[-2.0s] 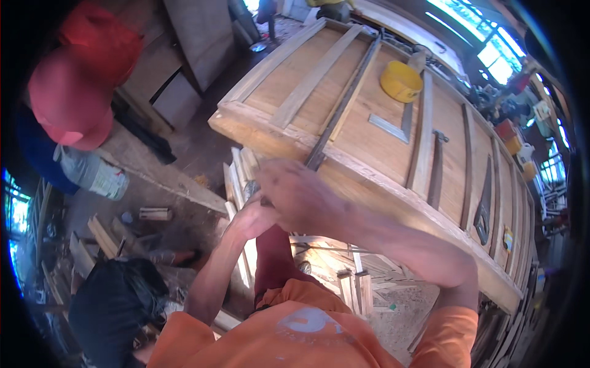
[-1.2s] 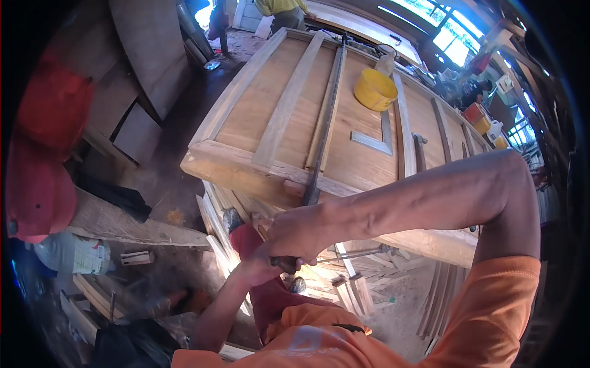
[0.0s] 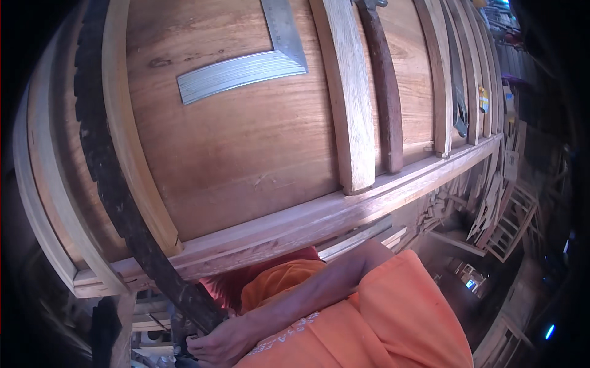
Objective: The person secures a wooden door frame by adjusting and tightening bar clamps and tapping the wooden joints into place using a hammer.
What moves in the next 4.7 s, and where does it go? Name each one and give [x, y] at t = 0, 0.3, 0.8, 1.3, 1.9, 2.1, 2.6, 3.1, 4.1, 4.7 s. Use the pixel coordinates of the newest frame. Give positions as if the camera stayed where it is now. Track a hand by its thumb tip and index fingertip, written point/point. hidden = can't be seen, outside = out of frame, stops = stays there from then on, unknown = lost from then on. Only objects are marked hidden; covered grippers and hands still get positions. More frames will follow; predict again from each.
claw hammer with wooden handle: [384, 78] [384, 78] [374, 70] [444, 194] [385, 260] [398, 200] [395, 201] [384, 200] [391, 203] [389, 251]
left hand: [228, 323]/[230, 283] [230, 332]/[232, 287] [202, 342]/[168, 307] [395, 60]/outside [339, 48]/outside [339, 43]/outside [336, 44]/outside [338, 44]/outside [338, 38]/outside [341, 40]/[298, 1]
right hand: [214, 359]/[202, 349] [218, 361]/[205, 353] [360, 73]/[384, 62] [443, 219]/[447, 194] [379, 263]/[395, 237] [388, 209]/[410, 185] [383, 222]/[403, 193] [374, 226]/[394, 200] [393, 216]/[415, 193] [395, 263]/[410, 245]

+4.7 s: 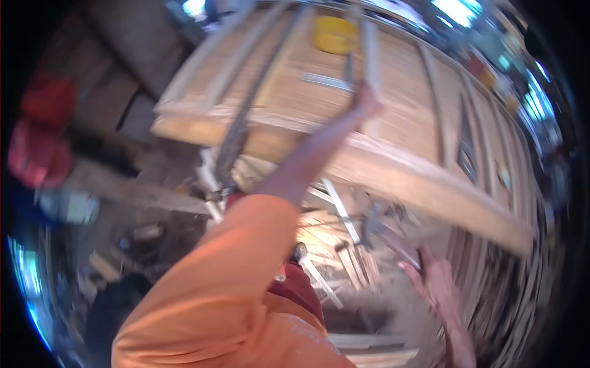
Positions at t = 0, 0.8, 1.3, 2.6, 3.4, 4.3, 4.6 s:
claw hammer with wooden handle: [396, 247] [431, 284] [430, 310] [458, 231] [457, 233] [455, 225] [456, 224]
left hand: [383, 105]/[365, 81] [371, 103]/[359, 76] [368, 100]/[359, 74] [366, 108]/[362, 78] [368, 107]/[364, 79] [457, 138]/[436, 109] [449, 134]/[429, 103]
right hand: [402, 262]/[420, 256] [422, 293]/[418, 299] [424, 316]/[421, 317] [460, 238]/[464, 227] [459, 238]/[462, 227] [456, 232]/[460, 221] [456, 230]/[460, 218]

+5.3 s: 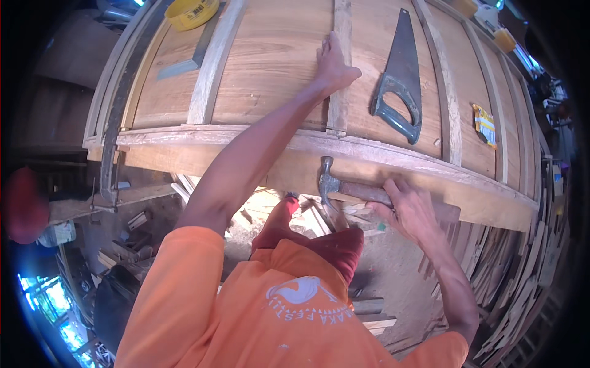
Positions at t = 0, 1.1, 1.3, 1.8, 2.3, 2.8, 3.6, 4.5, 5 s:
claw hammer with wooden handle: [380, 195] [384, 217] [414, 209] [419, 142] [315, 62] [271, 64] [303, 43] [273, 50] [273, 50]
left hand: [358, 69]/[327, 30] [356, 69]/[329, 29] [352, 68]/[325, 30] [349, 39]/[319, 29] [71, 183]/[70, 170] [73, 170]/[76, 159] [77, 203]/[82, 195] [87, 213]/[98, 203] [78, 201]/[88, 188]
right hand: [372, 207]/[389, 189] [375, 234]/[406, 216] [414, 230]/[420, 234] [398, 143]/[396, 135] [300, 55]/[303, 59] [259, 67]/[270, 63] [289, 42]/[307, 37] [127, 171]/[128, 156] [181, 94]/[190, 92]

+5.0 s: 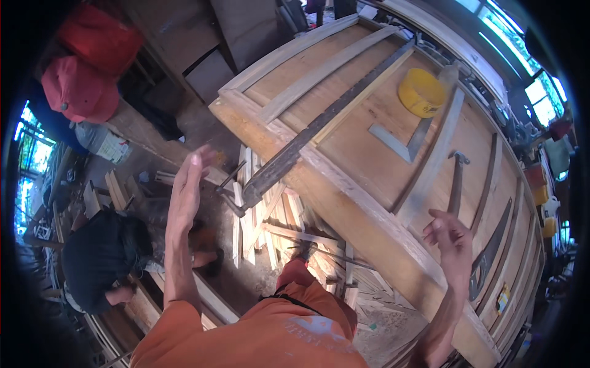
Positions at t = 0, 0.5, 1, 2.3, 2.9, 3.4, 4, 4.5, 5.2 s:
long metal bar clamp: [332, 110] [328, 113] [315, 119] [334, 97] [327, 89] [322, 88] [322, 87] [305, 128] [318, 126]
left hand: [192, 156]/[204, 146] [198, 177]/[220, 171] [235, 164]/[234, 168] [223, 147]/[211, 168] [204, 149]/[207, 162] [192, 152]/[191, 151] [195, 148]/[192, 149] [232, 152]/[218, 183] [256, 199]/[266, 198]
right hand: [435, 215]/[429, 209] [251, 178]/[264, 183] [241, 196]/[224, 199] [254, 178]/[225, 173] [235, 173]/[218, 198] [241, 176]/[220, 204] [238, 175]/[215, 196] [260, 185]/[235, 203] [283, 196]/[270, 191]

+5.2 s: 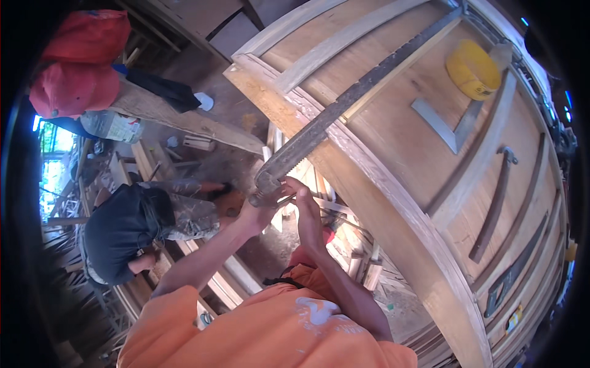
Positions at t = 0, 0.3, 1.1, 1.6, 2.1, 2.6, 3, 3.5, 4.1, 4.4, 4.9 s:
claw hammer with wooden handle: [498, 201] [498, 201] [498, 201] [498, 201] [498, 201] [498, 201] [498, 207] [512, 217] [468, 335] [459, 338] [443, 344]
long metal bar clamp: [348, 99] [354, 94] [366, 84] [405, 81] stops
left hand: [274, 182]/[287, 178] [194, 156]/[227, 152] [208, 158]/[241, 150] [233, 123]/[256, 116] [280, 109]/[290, 102] [280, 118]/[285, 104] [268, 95]/[270, 87] [238, 71]/[228, 50] [465, 257]/[479, 245] [483, 270]/[493, 257] [485, 270]/[500, 240]
right hand: [301, 184]/[288, 175] [225, 272]/[209, 240] [307, 231]/[296, 220] [343, 229]/[334, 225] [316, 230]/[308, 229] [371, 267]/[358, 263] [487, 247]/[487, 250] [508, 225]/[508, 234] [452, 355]/[459, 351] [441, 360]/[450, 356] [429, 349]/[436, 347]

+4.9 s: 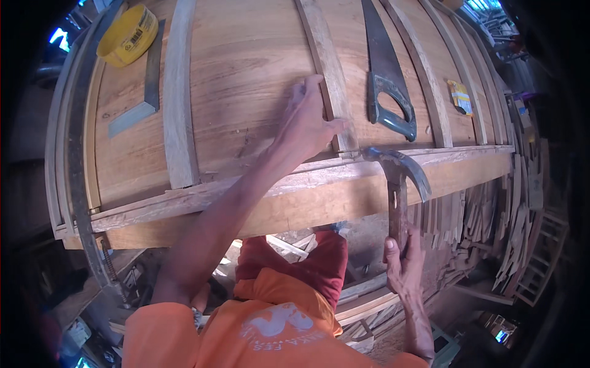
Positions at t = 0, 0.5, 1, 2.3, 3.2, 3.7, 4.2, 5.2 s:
claw hammer with wooden handle: [398, 216] [405, 235] [398, 224] [404, 197] [264, 87] [238, 89] stops
long metal bar clamp: [76, 156] [76, 156] [76, 156] [76, 156] [78, 161] [75, 173] [77, 163] [93, 146]
left hand: [338, 115]/[315, 73] [333, 113]/[354, 77] [333, 132]/[358, 123] [343, 76]/[301, 38] [84, 178]/[76, 175] [92, 157]/[87, 153] [90, 160]/[85, 154] [93, 122]/[88, 111]
right hand: [387, 238]/[398, 224] [394, 243]/[394, 240] [380, 236]/[389, 228] [403, 212]/[415, 192] [251, 82]/[265, 71] [122, 293]/[127, 276] [117, 287]/[118, 284] [136, 267]/[142, 263]

